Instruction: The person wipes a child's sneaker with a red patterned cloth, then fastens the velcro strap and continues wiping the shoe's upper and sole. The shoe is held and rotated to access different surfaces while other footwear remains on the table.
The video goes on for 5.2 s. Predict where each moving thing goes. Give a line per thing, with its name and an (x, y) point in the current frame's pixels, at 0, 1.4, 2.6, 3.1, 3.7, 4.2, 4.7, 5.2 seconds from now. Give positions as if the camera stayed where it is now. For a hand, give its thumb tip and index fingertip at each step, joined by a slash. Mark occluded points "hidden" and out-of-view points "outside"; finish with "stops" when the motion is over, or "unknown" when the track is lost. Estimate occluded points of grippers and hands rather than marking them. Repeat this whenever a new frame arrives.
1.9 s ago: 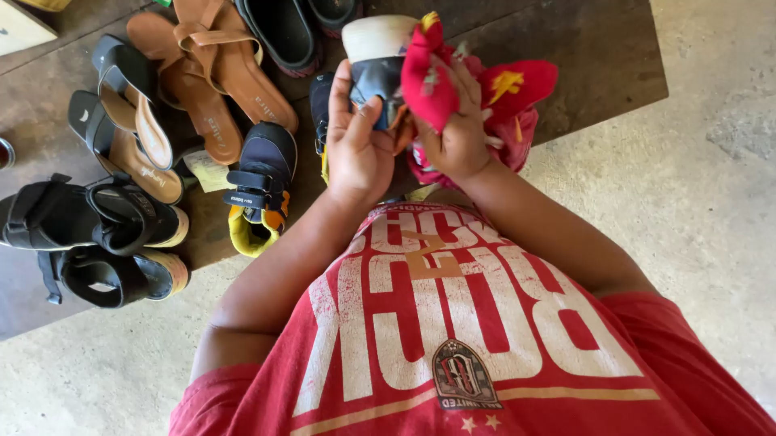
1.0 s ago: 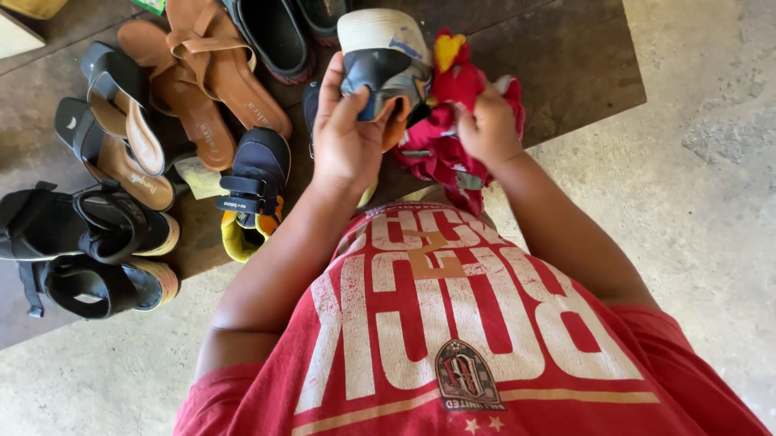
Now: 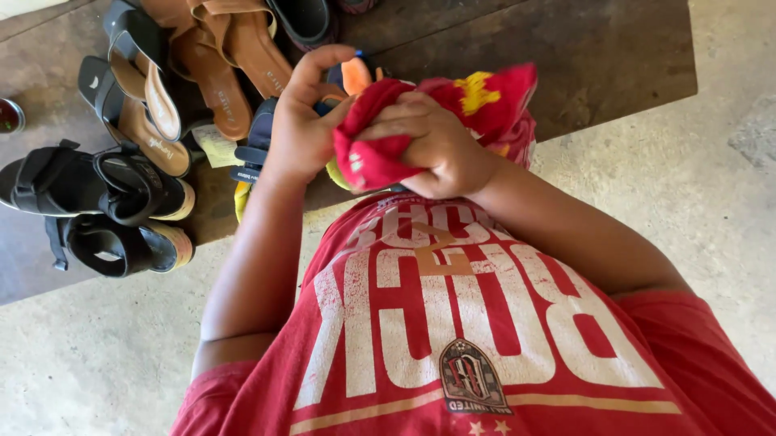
grey sneaker with orange lining and cream sole: (353, 80) (398, 115) (380, 49) (368, 86) (380, 97) (444, 137) (431, 101) (297, 80)
red patterned cloth: (449, 119) (489, 88) (509, 151) (484, 160) (466, 126) (538, 211) (493, 202) (548, 215)
left hand: (360, 103)/(349, 54) (399, 179)/(376, 175) (378, 141)/(373, 43) (312, 139)/(358, 34) (342, 152)/(367, 48) (396, 177)/(406, 23) (394, 164)/outside (283, 162)/(291, 67)
right hand: (395, 171)/(385, 166) (523, 43)/(510, 38) (591, 60)/(540, 49) (475, 208)/(472, 162) (438, 207)/(440, 144) (504, 219)/(515, 188) (461, 190)/(447, 120) (621, 192)/(549, 178)

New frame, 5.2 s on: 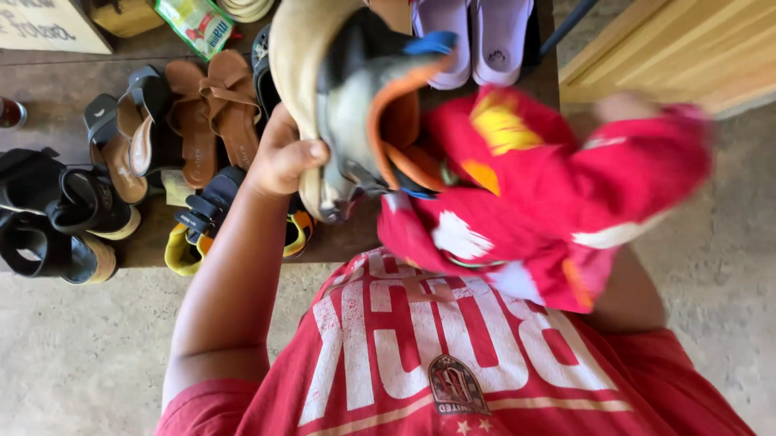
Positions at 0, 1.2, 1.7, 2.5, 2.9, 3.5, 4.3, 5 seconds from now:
grey sneaker with orange lining and cream sole: (358, 111) outside hidden hidden hidden hidden hidden hidden
red patterned cloth: (540, 194) (473, 96) (468, 93) (353, 163) (365, 144) (383, 156) (408, 164) (408, 164)
navy and yellow velcro sneaker: (298, 230) (298, 230) (298, 230) (298, 230) (220, 160) (271, 163) (253, 192) (264, 212)
left hand: (331, 163)/(352, 106) outside outside (342, 139)/(361, 141) (295, 175)/(273, 165) (313, 184)/(285, 162) (341, 237)/(322, 163) (347, 224)/(327, 175)
right hand: (583, 185)/(544, 159) outside outside (363, 177)/(355, 151) (397, 102)/(390, 84) (356, 179)/(362, 143) (349, 121)/(356, 134) (351, 190)/(358, 185)

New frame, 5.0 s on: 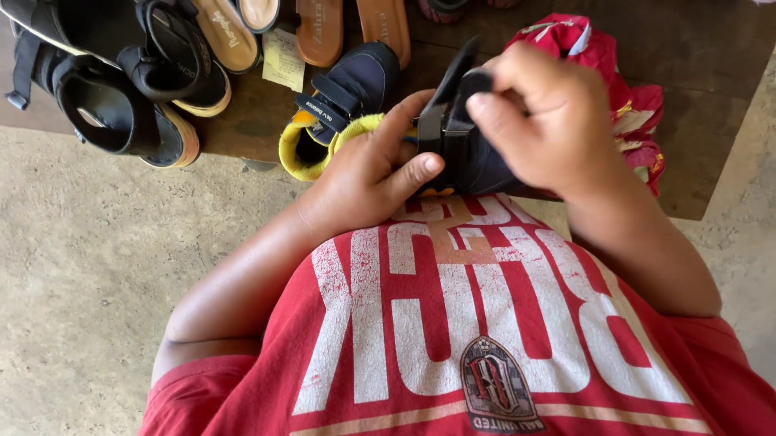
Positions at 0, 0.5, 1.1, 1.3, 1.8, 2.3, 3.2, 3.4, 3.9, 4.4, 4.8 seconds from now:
navy and yellow velcro sneaker: (446, 151) (435, 153) (430, 137) (439, 132) (491, 71) (519, 135) (519, 135) (519, 136) (474, 134) (498, 136) (554, 139)
left hand: (440, 161)/(427, 86) (428, 166)/(429, 136) (436, 177)/(435, 168) (427, 190)/(429, 188) (419, 136)/(442, 112) (463, 115)/(438, 83) (459, 123)/(444, 126) (460, 133)/(447, 132) (447, 110)/(445, 88) (464, 125)/(449, 86) (428, 158)/(477, 69)
right hand: (463, 117)/(475, 112) (473, 87)/(494, 78) (453, 138)/(490, 143) (449, 146)/(483, 144) (515, 122)/(523, 121) (571, 102)/(567, 88) (516, 123)/(533, 145) (512, 124)/(535, 148) (471, 110)/(496, 115) (479, 108)/(483, 93) (547, 65)/(552, 55)

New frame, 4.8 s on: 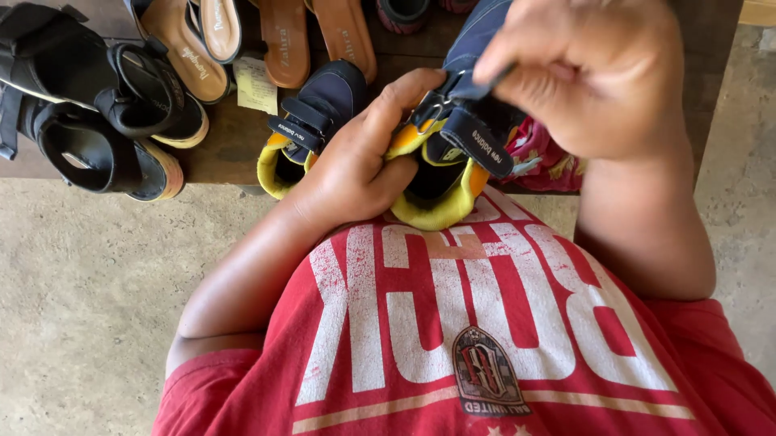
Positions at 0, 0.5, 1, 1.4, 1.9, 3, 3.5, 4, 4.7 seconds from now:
navy and yellow velcro sneaker: (461, 127) (450, 120) (479, 146) (471, 168) (460, 136) (433, 117) (427, 122) (438, 85) (476, 108)
left hand: (400, 162)/(432, 74) (391, 148)/(410, 72) (437, 177)/(455, 112) (475, 165)/(439, 136) (425, 116)/(417, 113) (408, 127)/(406, 131) (414, 124)/(396, 93) (436, 144)/(403, 48) (420, 132)/(443, 54)
right hand: (487, 64)/(490, 55) (496, 148)/(483, 119) (569, 97)/(548, 80) (511, 109)/(509, 69) (499, 98)/(515, 84) (452, 119)/(480, 135) (430, 131)/(432, 81) (440, 108)/(452, 89) (509, 114)/(503, 106)

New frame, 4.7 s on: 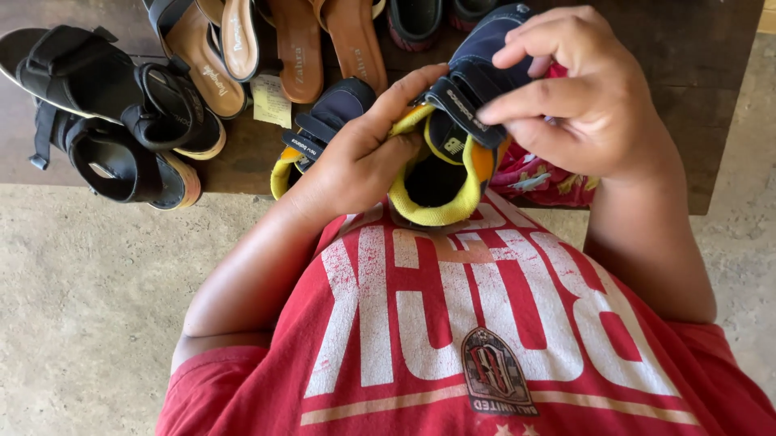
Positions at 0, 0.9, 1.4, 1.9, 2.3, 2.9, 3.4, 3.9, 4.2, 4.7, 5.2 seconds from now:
navy and yellow velcro sneaker: (461, 115) (408, 103) (412, 91) (406, 97) (420, 74) stops
navy and yellow velcro sneaker: (320, 127) (320, 127) (320, 127) (338, 128) (388, 129) (373, 140) (375, 157) (384, 165) (383, 160) (400, 162) (404, 148)
left hand: (417, 140)/(437, 65) (409, 121)/(409, 102) (430, 114)/(404, 91) (307, 168)/(295, 126) (375, 165)/(359, 123) (367, 190)/(344, 127) (392, 190)/(383, 142) (371, 197)/(390, 155) (373, 172)/(386, 159) (425, 149)/(372, 93) (404, 148)/(386, 123)
right hand: (502, 121)/(494, 113) (455, 120)/(451, 71) (437, 97)/(448, 68) (421, 129)/(426, 82) (392, 144)/(395, 108) (443, 108)/(434, 108) (462, 76)/(461, 114) (499, 57)/(500, 102) (514, 62)/(490, 92) (414, 119)/(410, 118) (438, 114)/(430, 102)

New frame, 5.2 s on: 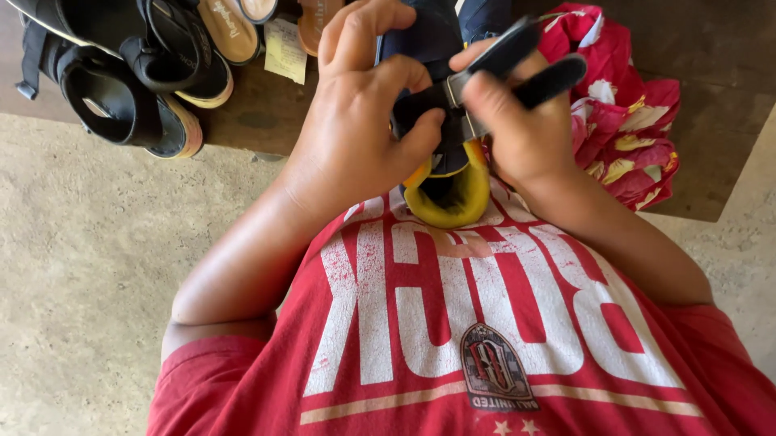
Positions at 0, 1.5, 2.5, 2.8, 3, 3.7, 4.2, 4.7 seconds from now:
navy and yellow velcro sneaker: (436, 119) (432, 105) (426, 114) (427, 116) (424, 119) (440, 166) (446, 174) (454, 173)
left hand: (432, 118)/(416, 88) (442, 149)/(435, 74) (436, 200)/(450, 131) (393, 161)/(428, 140) (398, 160)/(416, 139) (409, 163)/(446, 112) (435, 153)/(453, 114) (448, 154)/(465, 126)
right hand: (477, 82)/(466, 67) (456, 139)/(470, 83) (463, 148)/(469, 96) (473, 145)/(469, 87) (491, 131)/(453, 106) (498, 159)/(451, 131) (476, 166)/(454, 153) (506, 154)/(519, 171)

